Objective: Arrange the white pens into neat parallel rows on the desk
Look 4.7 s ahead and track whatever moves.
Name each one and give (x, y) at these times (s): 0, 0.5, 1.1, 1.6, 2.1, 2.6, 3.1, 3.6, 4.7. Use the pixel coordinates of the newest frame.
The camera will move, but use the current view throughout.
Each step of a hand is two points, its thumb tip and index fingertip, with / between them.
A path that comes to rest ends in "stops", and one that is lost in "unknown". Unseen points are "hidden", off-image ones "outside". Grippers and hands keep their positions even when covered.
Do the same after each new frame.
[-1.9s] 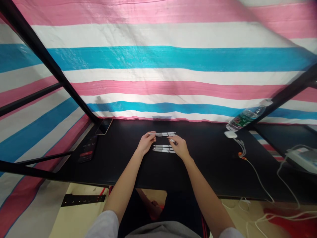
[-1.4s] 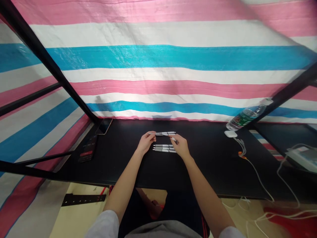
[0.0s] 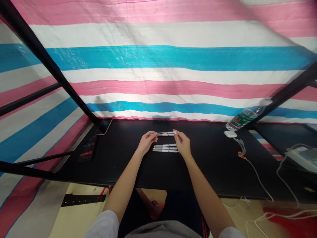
right hand: (175, 134)/(173, 130) (171, 137)/(168, 132) (169, 139)/(166, 137) (169, 137)/(170, 137) (170, 136)/(170, 134) (173, 134)/(172, 136) stops

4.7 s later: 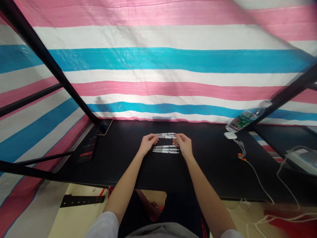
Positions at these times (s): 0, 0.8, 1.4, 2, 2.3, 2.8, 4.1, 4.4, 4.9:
white pen with grey grip: (167, 137) (167, 137) (167, 137) (168, 136) (180, 135) (185, 138) (175, 137) (167, 139) (165, 143)
left hand: (159, 136)/(159, 137) (159, 136)/(158, 138) (160, 138)/(159, 137) (161, 139)/(161, 138) (158, 135)/(160, 136) (153, 132)/(156, 135) (167, 146)/(167, 139) (160, 139)/(162, 137) (159, 141)/(161, 142)
right hand: (175, 134)/(174, 136) (175, 134)/(174, 136) (176, 133)/(175, 136) (178, 133)/(175, 132) (188, 131)/(187, 131) (199, 133)/(195, 138) (180, 132)/(180, 133) (174, 135)/(175, 133) (172, 140)/(169, 139)

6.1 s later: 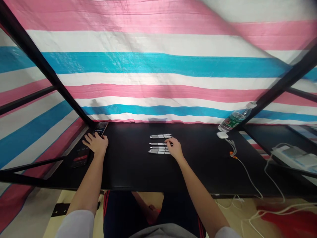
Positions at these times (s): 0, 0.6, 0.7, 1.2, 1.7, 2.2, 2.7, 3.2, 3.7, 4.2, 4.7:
left hand: (103, 136)/(97, 133) (105, 136)/(99, 132) (105, 136)/(100, 132) (126, 138)/(130, 136) (144, 138)/(145, 136) (150, 141)/(152, 139) (149, 140)/(151, 138) (149, 141)/(151, 139) (149, 139)/(151, 139) (149, 137)/(151, 136) (151, 138)/(151, 138)
right hand: (168, 142)/(165, 143) (169, 141)/(165, 142) (170, 140)/(167, 140) (171, 140)/(169, 137) (171, 140)/(169, 138) (171, 140)/(168, 138) (171, 140)/(168, 138) (171, 140)/(168, 139) (171, 140)/(168, 138) (171, 136)/(170, 134) (168, 137)/(169, 139)

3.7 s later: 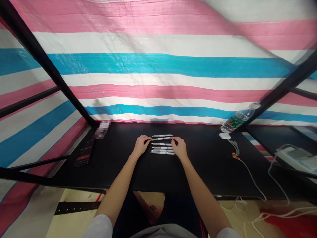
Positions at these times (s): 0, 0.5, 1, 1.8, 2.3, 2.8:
left hand: (150, 139)/(152, 139) (151, 137)/(152, 137) (153, 138)/(153, 138) (152, 137)/(148, 146) (154, 139)/(154, 139) (121, 132)/(120, 129)
right hand: (173, 140)/(170, 139) (173, 136)/(172, 134) (170, 137)/(170, 139) (166, 142)/(163, 143) (166, 143)/(162, 142) (170, 141)/(167, 139)

